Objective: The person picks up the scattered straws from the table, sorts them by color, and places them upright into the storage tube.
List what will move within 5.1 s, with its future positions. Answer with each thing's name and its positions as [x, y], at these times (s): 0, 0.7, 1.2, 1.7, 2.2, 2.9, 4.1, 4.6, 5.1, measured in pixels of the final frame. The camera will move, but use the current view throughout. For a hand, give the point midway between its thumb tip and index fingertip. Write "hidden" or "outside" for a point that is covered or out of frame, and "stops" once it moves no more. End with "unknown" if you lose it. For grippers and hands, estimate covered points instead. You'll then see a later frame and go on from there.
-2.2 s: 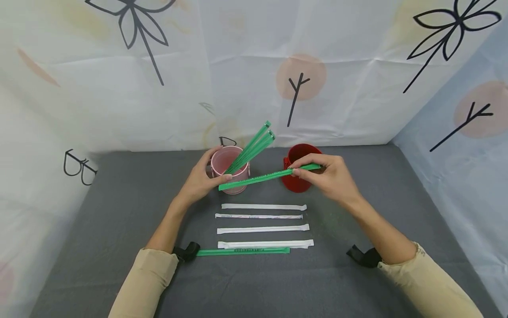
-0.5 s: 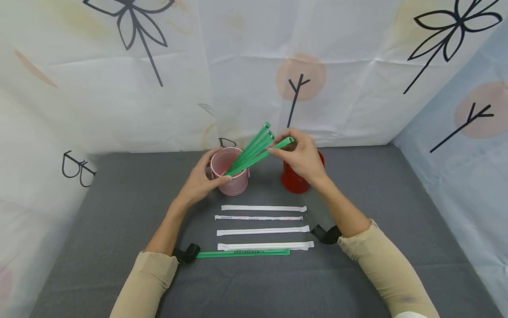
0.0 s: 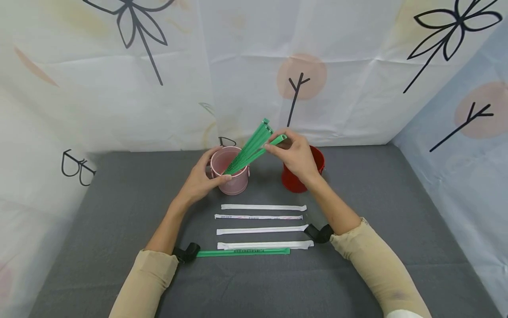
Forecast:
right hand: [267, 145] [262, 144] [269, 152] [274, 167] [276, 187] [275, 210] [268, 250] [263, 255] [260, 257]

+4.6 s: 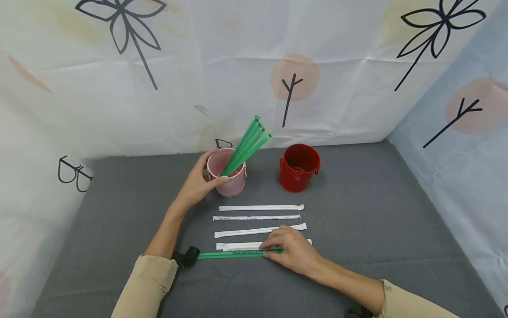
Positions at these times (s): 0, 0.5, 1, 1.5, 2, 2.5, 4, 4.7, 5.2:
green wrapped straw: [240, 254] [238, 258] [242, 247] [251, 233] [257, 212] [260, 195] [268, 150] [255, 157] [251, 155]
right hand: [260, 255] [258, 257] [261, 249] [269, 231] [279, 210] [283, 196] [287, 140] [270, 144] [261, 145]

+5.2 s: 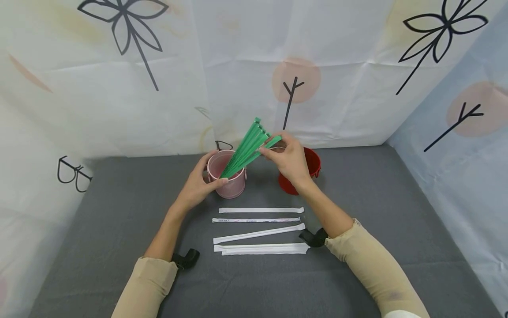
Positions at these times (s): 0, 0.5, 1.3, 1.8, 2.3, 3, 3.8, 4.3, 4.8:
left hand: [220, 166] [220, 166] [219, 166] [216, 172] [208, 181] [217, 202] [233, 210] stops
right hand: [262, 147] [253, 147] [259, 152] [273, 154] [294, 152] [312, 150] [305, 158] stops

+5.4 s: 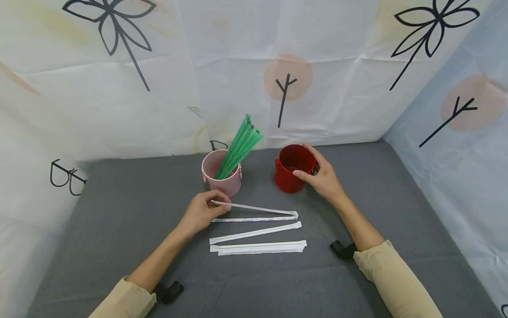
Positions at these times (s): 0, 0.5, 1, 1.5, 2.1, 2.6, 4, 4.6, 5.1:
white paper-wrapped straw: [255, 208] [254, 206] [247, 185] [241, 164] [248, 160] [264, 160] [281, 163] [286, 165] [285, 164]
left hand: [228, 207] [229, 198] [219, 179] [211, 161] [223, 153] [242, 153] [270, 155] [276, 157] [273, 162]

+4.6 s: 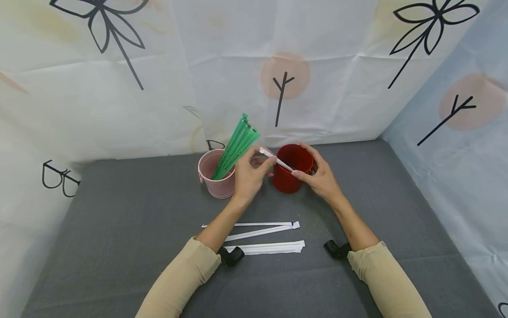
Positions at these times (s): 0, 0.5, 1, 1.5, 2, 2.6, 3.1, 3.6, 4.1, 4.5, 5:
thin white printed wrapped straw: [248, 224] [248, 224] [248, 224] [248, 224] [248, 224] [248, 224] [247, 225] [247, 221] [245, 217] [246, 212] [242, 191]
left hand: [273, 156] [270, 162] [266, 180] [255, 201] [238, 212] [223, 222] [219, 228] [220, 225] [219, 216] [218, 208] [213, 192]

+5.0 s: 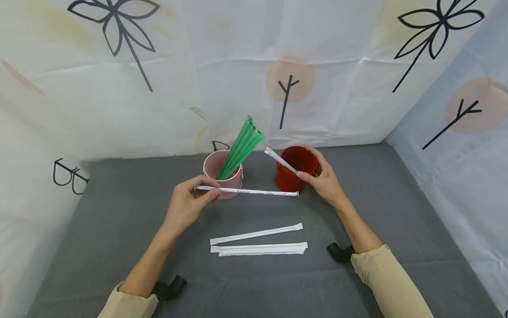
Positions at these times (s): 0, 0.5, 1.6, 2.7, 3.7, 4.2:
thin white printed wrapped straw: [247, 191] [251, 173] [273, 163] [282, 162] stops
left hand: [218, 192] [221, 173] [252, 161] [273, 155] [267, 171] [254, 188]

